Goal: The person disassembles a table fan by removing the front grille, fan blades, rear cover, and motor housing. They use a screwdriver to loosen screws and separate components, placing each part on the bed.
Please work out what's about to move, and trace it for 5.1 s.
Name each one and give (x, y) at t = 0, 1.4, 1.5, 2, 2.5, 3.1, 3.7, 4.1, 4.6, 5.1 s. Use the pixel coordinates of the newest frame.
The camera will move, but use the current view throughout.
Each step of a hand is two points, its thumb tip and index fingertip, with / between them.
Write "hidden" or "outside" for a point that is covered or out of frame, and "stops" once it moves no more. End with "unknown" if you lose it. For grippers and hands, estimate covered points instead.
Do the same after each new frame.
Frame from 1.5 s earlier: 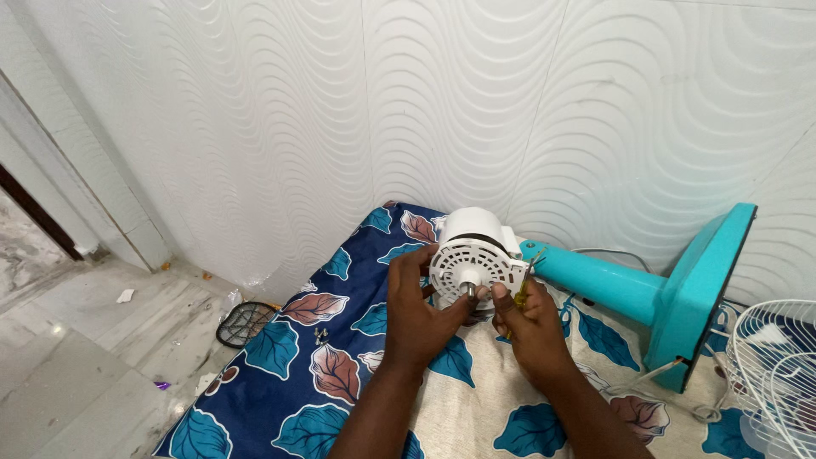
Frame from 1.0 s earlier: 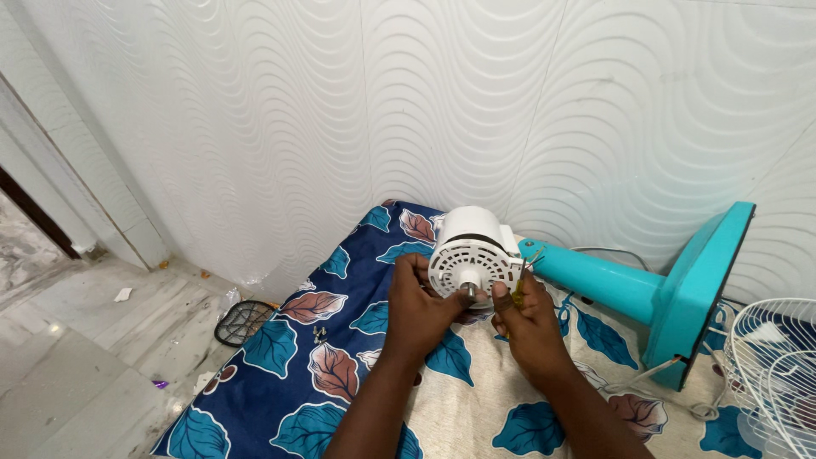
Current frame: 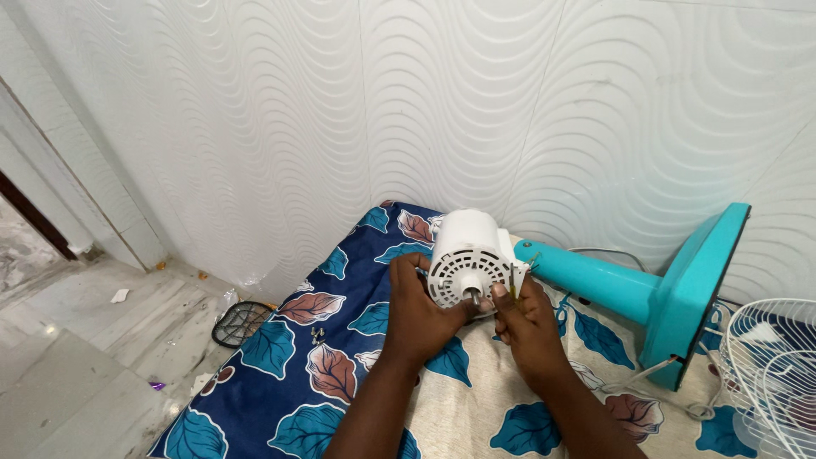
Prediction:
round white vented motor cover: (469, 279) (474, 299) (474, 300) (475, 315) (476, 323) (489, 340) (504, 364) (531, 363) (551, 389) (576, 431)
yellow-handled screwdriver: (513, 287) (509, 291) (510, 291) (518, 294) (530, 301) (547, 313) (568, 339) (595, 347) (619, 372) (647, 402)
left hand: (491, 304)/(431, 265) (502, 325)/(456, 267) (494, 316)/(455, 271) (460, 285)/(462, 294) (458, 288)/(463, 295) (469, 305)/(469, 301) (483, 317)/(475, 313) (498, 307)/(496, 322) (512, 335)/(519, 328) (541, 365)/(542, 357)
right hand: (495, 284)/(490, 293) (499, 302)/(496, 295) (494, 308)/(496, 303) (504, 308)/(510, 319) (510, 289)/(504, 312) (528, 306)/(521, 325) (543, 326)/(535, 343) (569, 329)/(559, 330) (595, 353)/(582, 348) (628, 391)/(618, 395)

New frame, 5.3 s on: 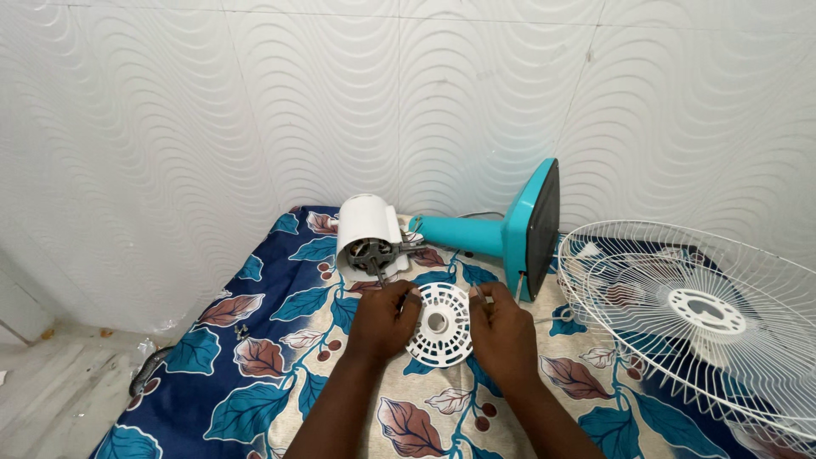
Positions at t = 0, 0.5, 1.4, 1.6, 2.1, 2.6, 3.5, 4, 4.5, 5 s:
round white vented motor cover: (437, 325) (486, 303) (610, 285) (620, 296) (635, 303) (633, 302) (629, 312) stops
yellow-handled screwdriver: (483, 298) (537, 278) (678, 265) (686, 274) (699, 269) (711, 264) hidden hidden (388, 265) (388, 290)
left hand: (417, 291)/(419, 293) (466, 268)/(470, 274) (616, 269)/(596, 249) (622, 290)/(604, 258) (633, 305)/(612, 266) (637, 301)/(608, 256) (482, 278)/(486, 269) (356, 258)/(355, 251) (332, 261)/(313, 245) (335, 265)/(326, 264)
right hand: (472, 297)/(475, 296) (529, 280)/(532, 279) (665, 261)/(671, 283) (673, 272)/(683, 288) (689, 283)/(701, 300) (700, 264)/(709, 288) (521, 239)/(519, 265) (410, 261)/(412, 281) (372, 259)/(371, 279) (367, 259)/(358, 273)

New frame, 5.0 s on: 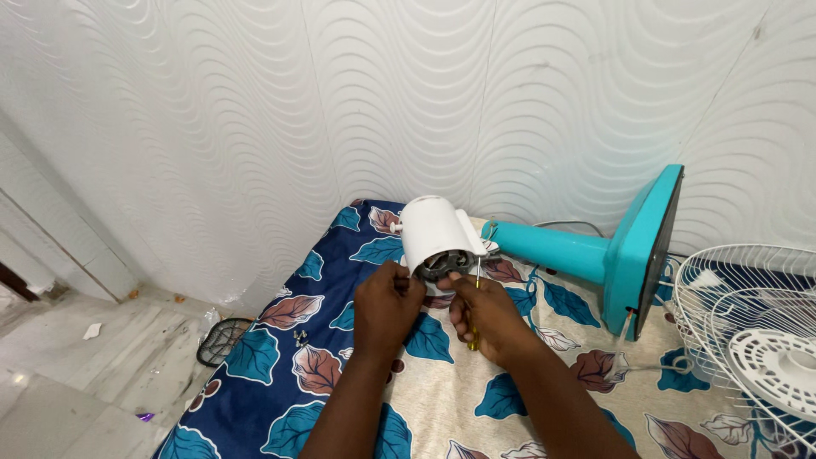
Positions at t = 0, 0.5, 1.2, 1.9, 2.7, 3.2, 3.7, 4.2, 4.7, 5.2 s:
white cylindrical motor housing: (437, 235) (427, 236) (432, 244) (424, 251) (421, 252) (418, 250) (423, 250) (427, 248) (418, 241) (408, 241)
grey metal fan motor with shaft: (444, 264) (447, 265) (441, 282) (441, 286) (440, 294) (443, 290) (449, 291) (453, 288) (453, 277) (445, 278)
left hand: (417, 279)/(406, 276) (392, 247)/(379, 237) (412, 240)/(384, 237) (413, 245)/(382, 219) (415, 250)/(381, 215) (417, 245)/(373, 216) (421, 245)/(377, 221) (381, 225)/(377, 210) (372, 227)/(364, 217) (365, 229)/(366, 230)
right hand: (454, 274)/(441, 288) (454, 286)/(441, 291) (444, 299)/(439, 301) (457, 289)/(446, 302) (464, 273)/(448, 286) (469, 265)/(460, 277) (477, 267)/(469, 278) (483, 263)/(476, 280) (479, 262)/(470, 276) (475, 264)/(467, 279)

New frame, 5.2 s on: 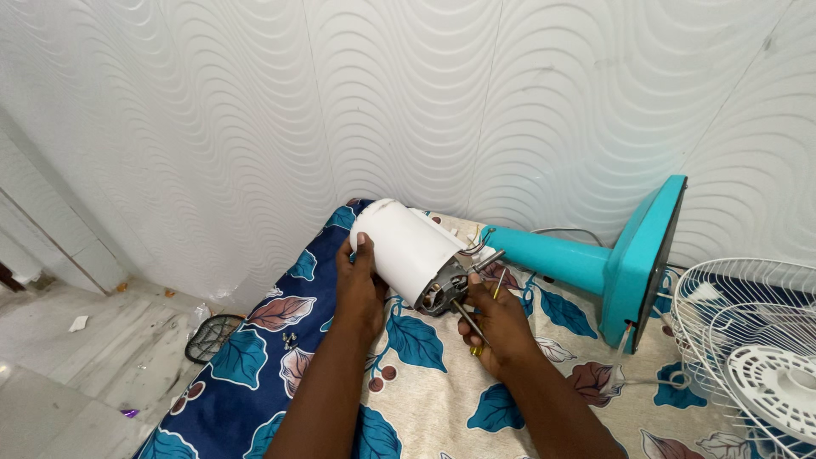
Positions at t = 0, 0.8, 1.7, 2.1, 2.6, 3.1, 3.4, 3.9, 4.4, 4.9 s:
white cylindrical motor housing: (405, 247) (403, 248) (357, 234) (357, 232) (354, 229) (335, 226) (368, 222) (388, 224) (411, 233) (425, 239)
yellow-handled screwdriver: (485, 320) (486, 320) (501, 293) (475, 341) stops
grey metal fan motor with shaft: (442, 288) (442, 286) (443, 281) (449, 279) (449, 278) (449, 277) (447, 277) (457, 314) stops
left hand: (361, 235)/(362, 235) (422, 255)/(351, 223) (379, 238)/(303, 247) (366, 235)/(303, 245) (349, 234)/(310, 236) (317, 235)/(306, 228) (347, 234)/(328, 219) (362, 237)/(341, 216) (368, 241)/(365, 213) (369, 239)/(384, 212)
right hand: (474, 275)/(466, 291) (474, 274)/(466, 284) (487, 275)/(481, 292) (492, 292)/(496, 282) (490, 284)/(496, 281) (487, 278)/(489, 273) (480, 276)/(486, 265) (447, 295)/(471, 244) (455, 289)/(477, 248) (464, 282)/(473, 257)

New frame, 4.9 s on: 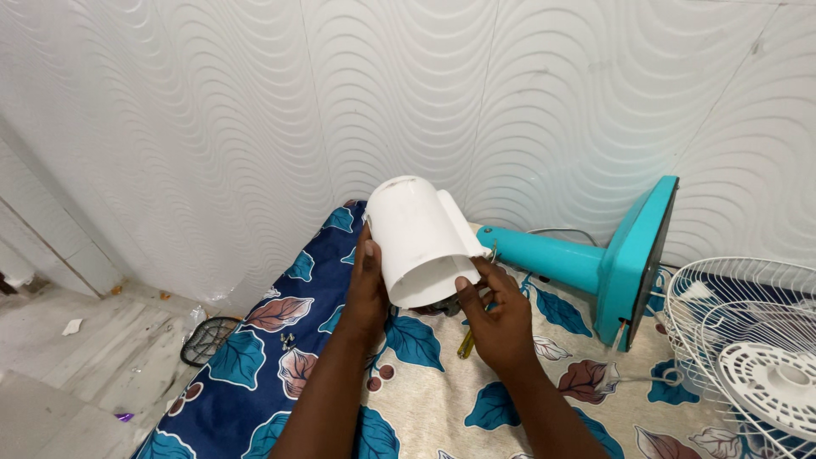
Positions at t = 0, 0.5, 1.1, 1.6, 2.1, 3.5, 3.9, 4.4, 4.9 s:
white cylindrical motor housing: (421, 240) (425, 241) (434, 244) (483, 263) (485, 262) (512, 265) (525, 281) (559, 319) (676, 350)
left hand: (366, 239)/(380, 213) (369, 245)/(379, 214) (376, 251)/(376, 218) (437, 278)/(419, 229) (442, 279)/(421, 231) (475, 301)/(450, 250) (480, 302)/(470, 256) (505, 324)/(503, 278) (613, 364)/(600, 284)
right hand: (460, 282)/(468, 258) (460, 286)/(469, 259) (468, 291)/(472, 270) (509, 307)/(514, 290) (502, 309)/(505, 295) (519, 308)/(520, 303) (538, 346)/(535, 316) (610, 343)/(558, 339) (739, 377)/(690, 333)

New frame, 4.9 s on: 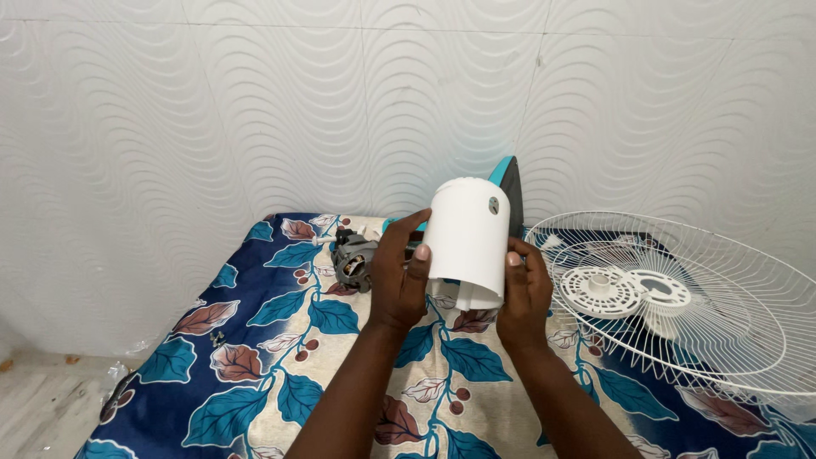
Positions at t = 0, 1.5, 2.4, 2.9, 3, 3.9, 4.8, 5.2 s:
white cylindrical motor housing: (468, 240) (598, 236) (604, 239) (586, 231) stops
left hand: (423, 245)/(426, 212) (581, 240)/(565, 212) (581, 253)/(575, 221) (558, 262)/(567, 224) (559, 259)/(566, 225) (500, 235)/(507, 218) (347, 245)/(351, 227) (331, 257)/(332, 245)
right hand: (515, 256)/(499, 243) (654, 209)/(618, 223) (641, 261)/(648, 253) (633, 256)/(653, 250) (632, 256)/(651, 249) (544, 218)/(550, 208) (400, 253)/(401, 243) (387, 267)/(387, 258)

